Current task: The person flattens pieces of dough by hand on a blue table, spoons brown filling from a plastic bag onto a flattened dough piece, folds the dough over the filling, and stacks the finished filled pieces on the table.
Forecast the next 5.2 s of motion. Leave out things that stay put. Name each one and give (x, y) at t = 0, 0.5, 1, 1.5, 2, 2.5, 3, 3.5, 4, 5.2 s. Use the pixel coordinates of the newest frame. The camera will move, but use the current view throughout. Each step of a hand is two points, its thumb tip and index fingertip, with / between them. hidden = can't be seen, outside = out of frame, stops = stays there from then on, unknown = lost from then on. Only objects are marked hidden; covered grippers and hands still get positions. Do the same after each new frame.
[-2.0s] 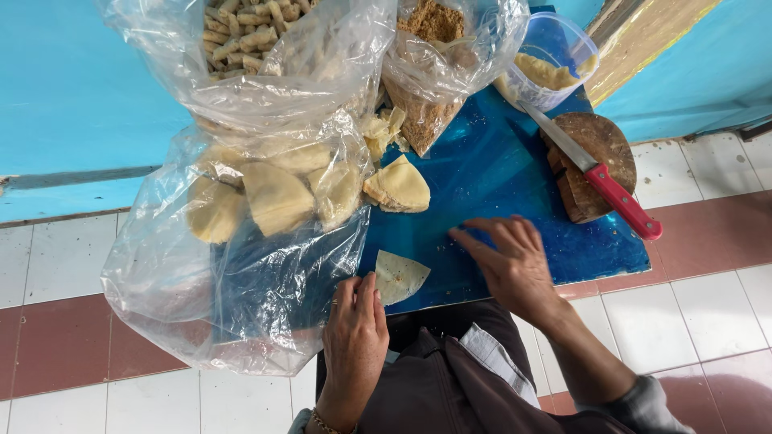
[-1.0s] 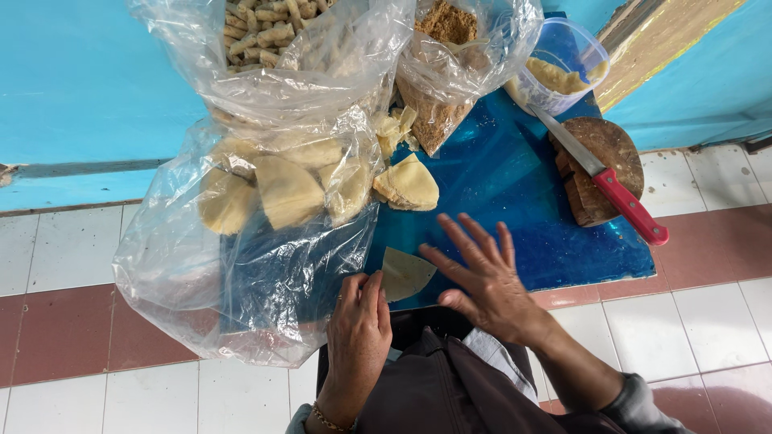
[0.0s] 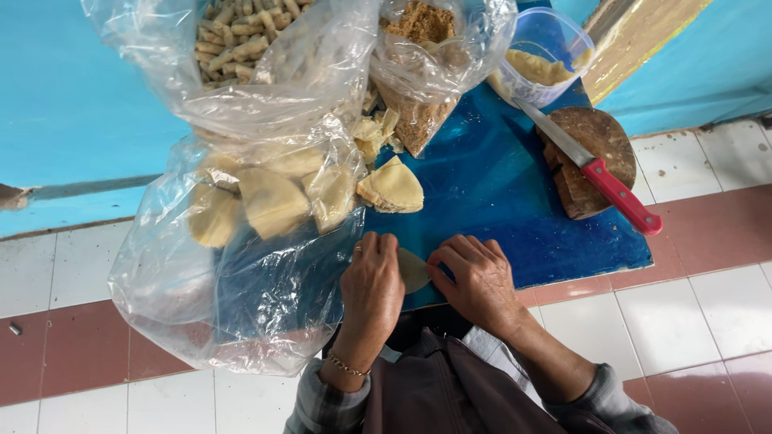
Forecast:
thin triangular dough wrapper: (413, 271) (453, 263) (446, 263) stops
left hand: (388, 261)/(390, 249) (432, 253)/(441, 239) (419, 279)/(429, 260) (419, 275)/(425, 254) (419, 277)/(425, 259) (421, 276)/(426, 258) (419, 277)/(425, 261) (419, 277)/(425, 261) (418, 277)/(424, 261) (402, 249)/(397, 229)
right hand: (429, 267)/(436, 264) (481, 258)/(479, 252) (514, 133)/(527, 80) (502, 123)/(515, 85) (511, 122)/(517, 98) (472, 257)/(431, 243) (465, 260)/(439, 250) (462, 261)/(431, 247) (474, 244)/(449, 239) (461, 162)/(444, 141)

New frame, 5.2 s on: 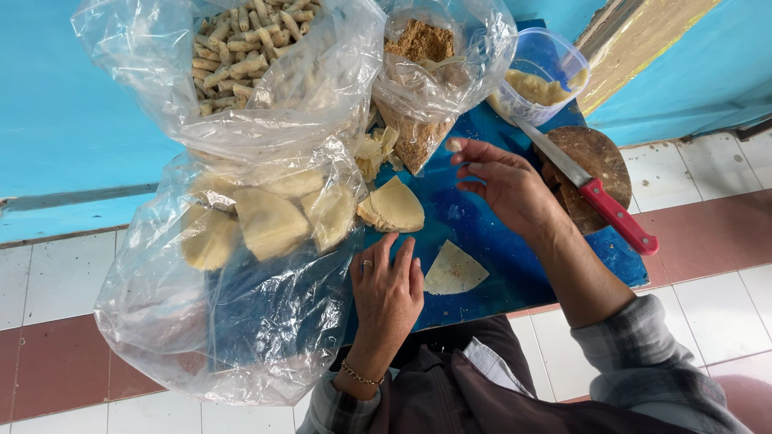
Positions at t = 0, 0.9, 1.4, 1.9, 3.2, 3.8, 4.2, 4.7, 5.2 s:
small pale plastic spoon: hidden hidden hidden hidden (444, 61) (437, 60) (433, 59) (460, 120) (482, 264)
left hand: (415, 260)/(409, 239) (415, 264)/(408, 242) (414, 264)/(407, 242) (411, 263)/(407, 244) (428, 259)/(428, 248) (423, 262)/(424, 250) (424, 259)/(425, 249) (424, 260)/(426, 248) (447, 281)/(441, 244)
right hand: (475, 166)/(455, 144) (523, 116)/(527, 105) (496, 134)/(496, 117) (384, 144)/(379, 137) (444, 76)/(447, 76) (440, 59)/(442, 69) (459, 71)/(450, 78) (501, 131)/(489, 149) (512, 276)/(510, 267)

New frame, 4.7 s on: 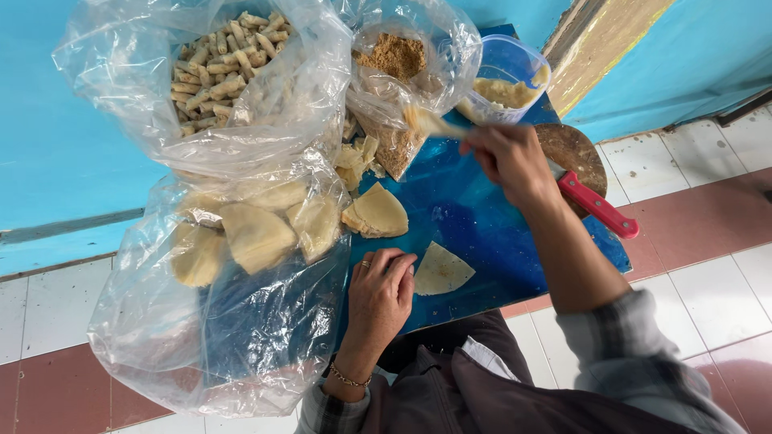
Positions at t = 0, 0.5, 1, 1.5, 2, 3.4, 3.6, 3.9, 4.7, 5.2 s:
small pale plastic spoon: (434, 124) (465, 269) (466, 273) (474, 119) (405, 66) (461, 265) (462, 271) (463, 270) (402, 72) hidden
left hand: (411, 269)/(412, 257) (436, 289)/(427, 251) (438, 287)/(432, 254) (418, 284)/(409, 273) (413, 283)/(407, 282) (442, 290)/(427, 250) (445, 289)/(429, 250) (436, 290)/(425, 259) (423, 281)/(415, 278) (431, 287)/(424, 275)
right hand: (479, 133)/(469, 152) (503, 280)/(499, 271) (510, 286)/(498, 273) (515, 155)/(511, 143) (425, 65)/(422, 68) (505, 283)/(495, 268) (504, 282)/(488, 269) (507, 278)/(490, 268) (423, 81)/(393, 61) (471, 279)/(478, 268)

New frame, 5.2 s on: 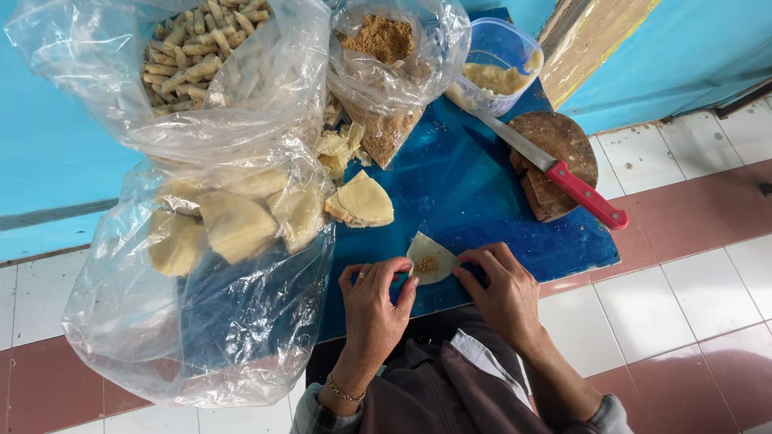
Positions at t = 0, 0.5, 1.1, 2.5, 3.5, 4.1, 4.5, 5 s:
thin triangular dough wrapper: (428, 259) (428, 260) (427, 258) (422, 246) (419, 242) (421, 239) (421, 225) (410, 206)
left hand: (414, 278)/(407, 265) (413, 277)/(408, 265) (424, 280)/(417, 264) (418, 261)/(414, 257) (415, 258)/(417, 250) (412, 248)/(410, 238) (409, 244)/(406, 216) (381, 236)/(378, 221)
right hand: (456, 270)/(463, 258) (451, 264)/(456, 255) (438, 271)/(449, 253) (432, 270)/(425, 260) (428, 262)/(426, 243) (433, 259)/(422, 240) (420, 249)/(414, 222) (419, 209)/(406, 195)

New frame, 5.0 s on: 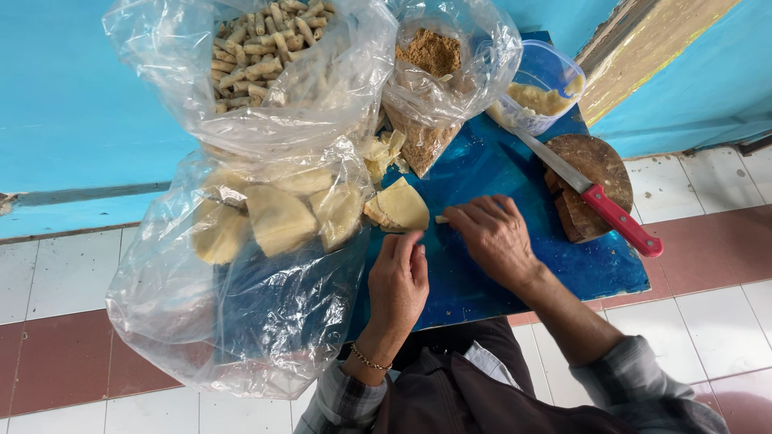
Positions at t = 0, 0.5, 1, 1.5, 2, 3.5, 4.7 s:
thin triangular dough wrapper: (444, 219) (280, 35) hidden hidden hidden hidden hidden
thin triangular dough wrapper: hidden (403, 204) (392, 199) (460, 203) (460, 265) (463, 276) (464, 271)
left hand: (419, 247)/(418, 232) (408, 246)/(395, 217) (397, 246)/(388, 217) (400, 244)/(401, 221) (449, 289)/(452, 270) stops
right hand: (458, 224)/(447, 209) (350, 30)/(336, 7) (406, 219)/(406, 206) (474, 220)/(467, 210) (477, 298)/(467, 280) (487, 276)/(453, 252) (524, 139)/(533, 107)

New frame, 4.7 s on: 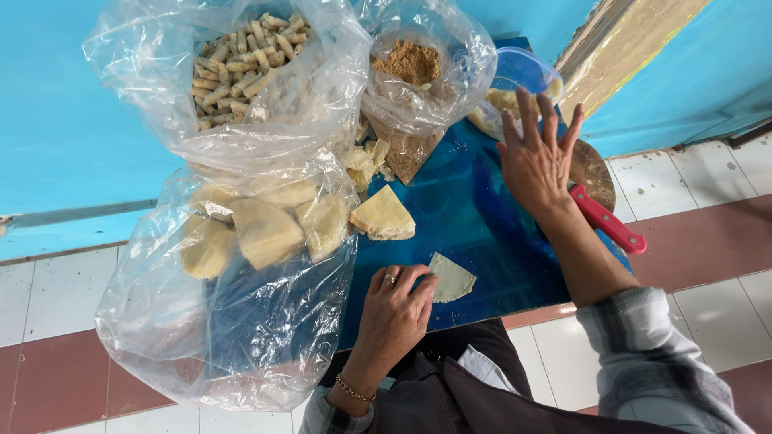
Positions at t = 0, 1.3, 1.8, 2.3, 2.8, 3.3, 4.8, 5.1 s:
small pale plastic spoon: hidden (441, 67) (440, 64) (468, 225) (465, 279) (470, 281) hidden hidden
left hand: (429, 295)/(433, 278) (426, 291)/(431, 275) (428, 292)/(433, 278) (432, 286)/(425, 259) (454, 296)/(438, 238) (457, 297)/(442, 241) (427, 295)/(421, 293) (433, 294)/(429, 285)
right hand: (502, 146)/(508, 116) (466, 69)/(458, 66) (472, 66)/(463, 63) (517, 215)/(506, 216) (508, 280)/(496, 275) (515, 289)/(504, 284) (460, 202)/(461, 191) (473, 286)/(480, 272)

